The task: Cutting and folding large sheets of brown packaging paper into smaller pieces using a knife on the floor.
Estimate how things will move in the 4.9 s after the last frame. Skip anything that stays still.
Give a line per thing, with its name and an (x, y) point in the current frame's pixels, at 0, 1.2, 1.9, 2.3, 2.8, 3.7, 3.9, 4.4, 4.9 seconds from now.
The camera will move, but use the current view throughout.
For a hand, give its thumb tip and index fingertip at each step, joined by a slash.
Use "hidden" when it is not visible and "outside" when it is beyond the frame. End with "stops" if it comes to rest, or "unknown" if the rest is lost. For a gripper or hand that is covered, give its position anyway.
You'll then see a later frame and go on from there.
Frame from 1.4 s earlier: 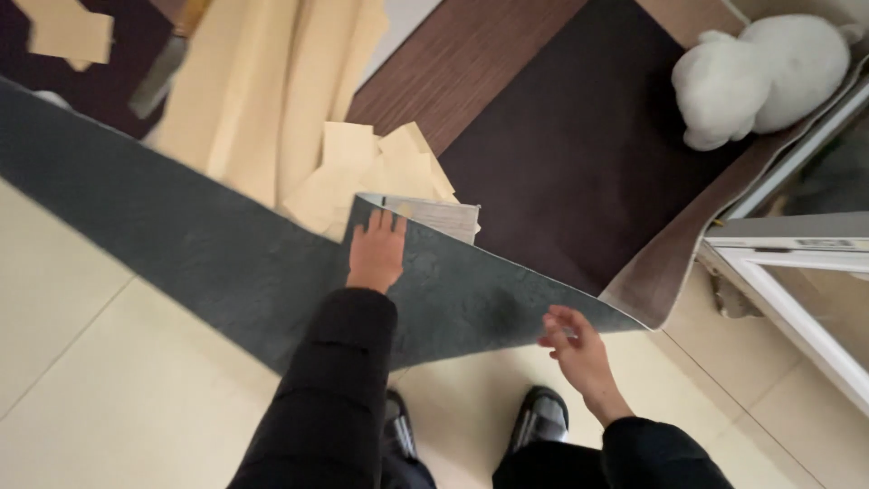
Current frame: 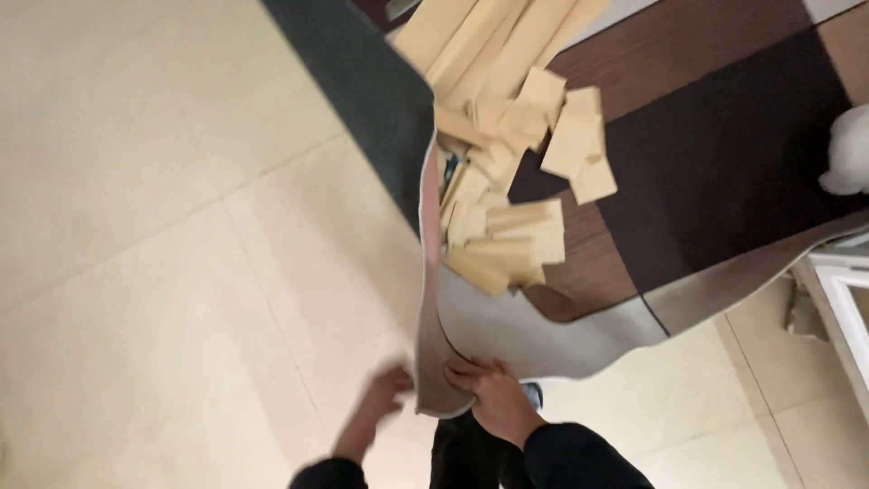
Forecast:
brown patterned floor mat: (543, 122) (405, 144) stops
curled brown paper scrap: hidden (229, 251) (229, 251) (229, 251) (229, 251) (312, 291) (322, 252) (456, 298) (534, 119)
left hand: (403, 380)/(414, 372) (310, 456)/(315, 453) (145, 365)/(160, 346) (133, 344)/(140, 330) (203, 314)/(211, 302) (309, 288)/(311, 283) (317, 262)/(316, 252) (359, 332)/(377, 316) (262, 330)/(278, 303)
right hand: (479, 396)/(447, 375) (383, 463)/(383, 433) (248, 258)/(263, 260) (263, 253)/(269, 245) (278, 325)/(301, 319) (357, 307)/(357, 309) (370, 315)/(368, 317) (454, 314)/(453, 317) (316, 323)/(331, 296)

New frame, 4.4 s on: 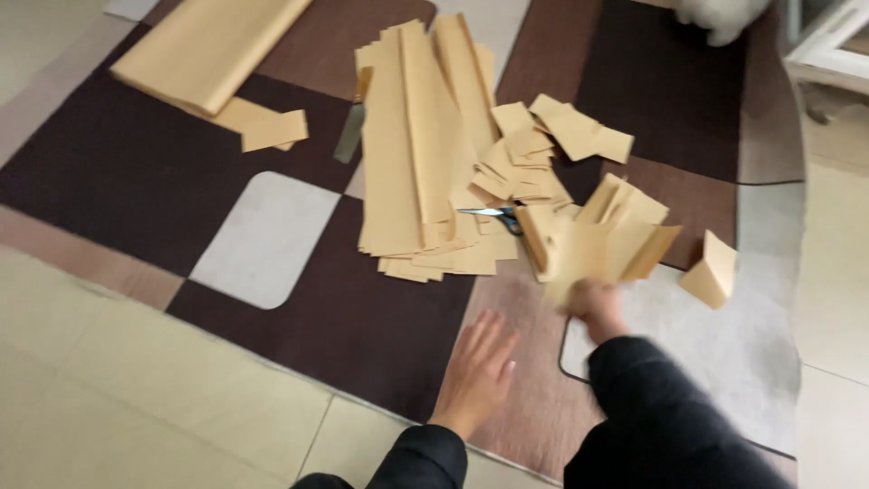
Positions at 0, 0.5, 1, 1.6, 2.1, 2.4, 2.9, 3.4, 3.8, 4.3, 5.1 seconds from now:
curled brown paper scrap: (576, 265) (504, 80) (504, 80) (504, 80) (504, 80) (504, 80) hidden hidden hidden hidden hidden
left hand: (509, 363)/(516, 331) (427, 410)/(414, 371) outside outside outside outside outside outside outside outside outside
right hand: (577, 290)/(581, 292) (466, 373)/(459, 333) outside/(76, 344) outside outside outside outside outside outside outside outside

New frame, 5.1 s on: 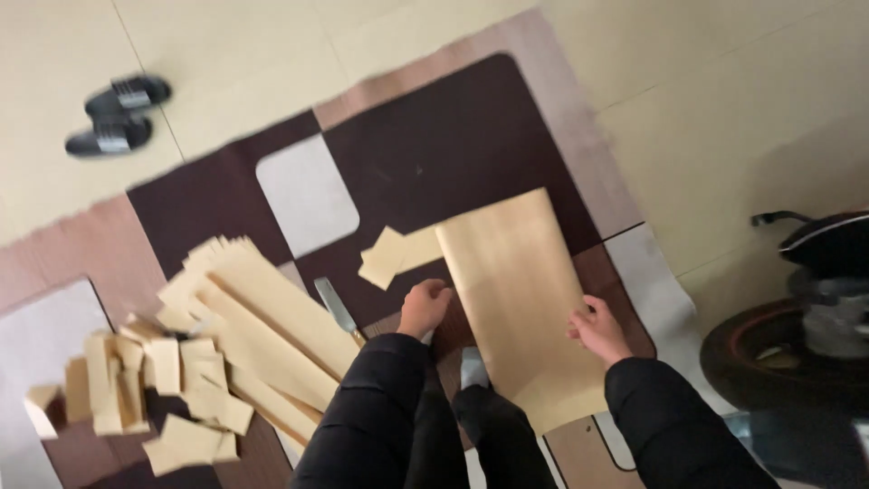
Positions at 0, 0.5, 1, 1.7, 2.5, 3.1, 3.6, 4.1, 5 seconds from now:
large folded brown paper sheets: (523, 310) (555, 339) (568, 280) (492, 184) (495, 191) (518, 182) (530, 172) (529, 172) (521, 182)
left hand: (445, 290)/(440, 283) (451, 286)/(437, 282) (473, 257)/(467, 243) (410, 153)/(394, 146) (457, 204)/(452, 209) (479, 205)/(473, 189) (482, 219)/(481, 202) stops
right hand: (571, 315)/(586, 301) (576, 291)/(598, 280) (574, 263)/(582, 259) (528, 191)/(535, 163) (464, 247)/(478, 214) (603, 167)/(611, 154) (646, 151)/(657, 136) (567, 214)/(578, 196) (602, 224)/(603, 219)

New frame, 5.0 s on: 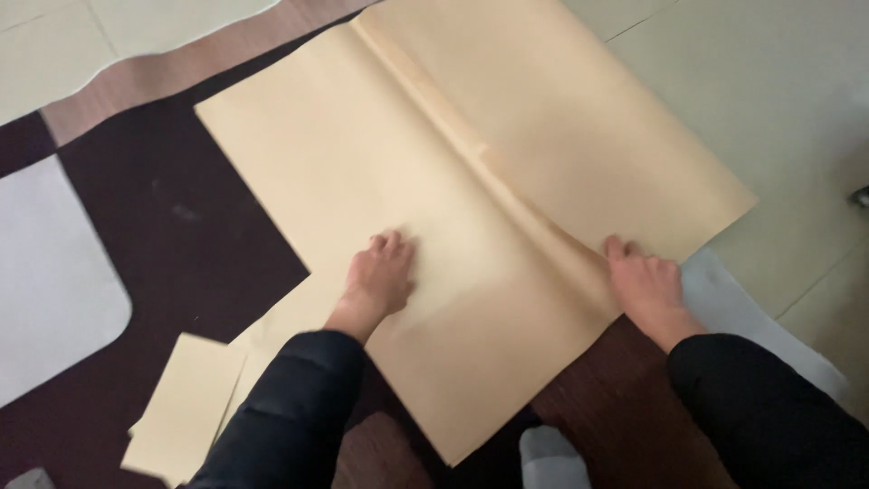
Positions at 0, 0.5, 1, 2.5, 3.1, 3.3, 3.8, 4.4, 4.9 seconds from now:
large folded brown paper sheets: (475, 204) (538, 31) (531, 123) outside stops
small folded brown paper rectangle: (183, 407) (183, 407) (183, 407) (201, 432) outside outside outside outside outside
brown paper strip: (272, 333) (272, 333) (272, 333) (307, 350) outside outside (317, 314) (289, 343) (289, 343)
left hand: (409, 285)/(400, 252) (417, 273)/(408, 232) (422, 271)/(404, 236) outside outside outside outside outside outside

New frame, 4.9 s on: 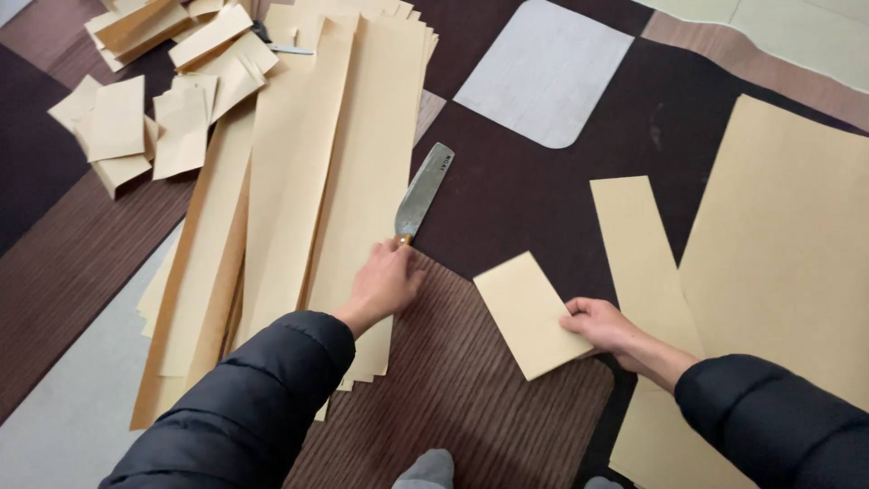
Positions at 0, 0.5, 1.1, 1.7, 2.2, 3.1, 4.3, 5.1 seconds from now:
small folded brown paper rectangle: (532, 315) (532, 286) (331, 227) (278, 189) (278, 189) (318, 160) (557, 308) (581, 318)
brown paper strip: (642, 272) (642, 272) (622, 293) (465, 290) (284, 237) stops
left hand: (420, 279)/(408, 265) (501, 310)/(491, 316) (320, 237)/(322, 252) (443, 277)/(433, 290) (260, 215)/(230, 206) (323, 206)/(320, 216) (517, 273)/(513, 267) (446, 260)/(428, 242)
right hand: (564, 319)/(564, 319) (575, 294)/(587, 287) (626, 282)/(644, 273) (466, 271)/(472, 263) (529, 282)/(527, 281) (536, 301)/(533, 299) (567, 332)/(560, 325) (581, 319)/(583, 329)

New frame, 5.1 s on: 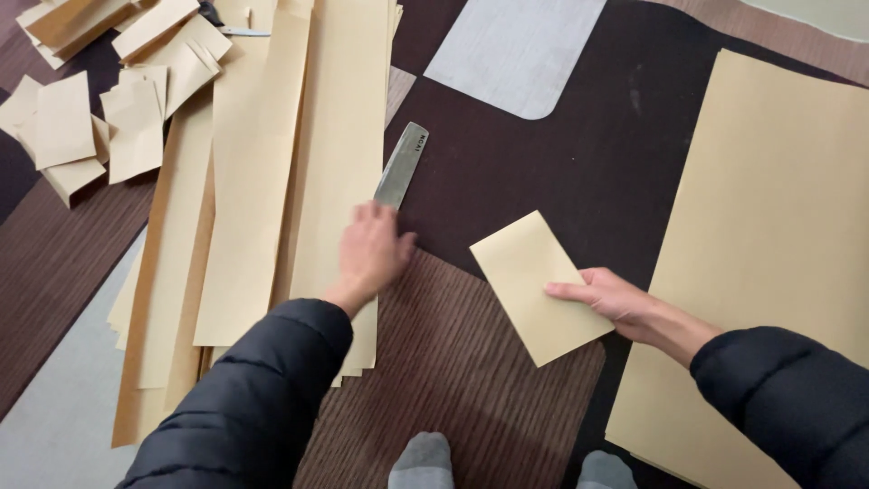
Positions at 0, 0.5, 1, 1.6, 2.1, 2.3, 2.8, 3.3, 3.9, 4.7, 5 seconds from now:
small folded brown paper rectangle: (540, 288) (574, 262) (606, 235) (582, 236) (552, 253) (549, 257) (552, 259) (584, 246) (547, 261) stops
knife with wooden handle: (388, 194) (390, 198) (435, 238) (448, 237) (486, 229) (485, 230) (483, 237) (457, 232) (482, 236) stops
left hand: (412, 240)/(392, 223) (378, 243)/(355, 193) (404, 269)/(393, 251) (422, 269)/(405, 248) (463, 262)/(448, 237) (466, 261)/(452, 236) (461, 266)/(449, 239) (429, 265)/(418, 236) (459, 264)/(449, 238) stops
right hand: (549, 289)/(552, 298) (586, 267)/(583, 275) (620, 243)/(612, 248) (591, 243)/(589, 251) (560, 262)/(561, 267) (559, 265)/(560, 271) (565, 266)/(567, 273) (595, 256)/(597, 262) (559, 270)/(561, 276) (561, 273)/(563, 279) (556, 276)/(560, 283)

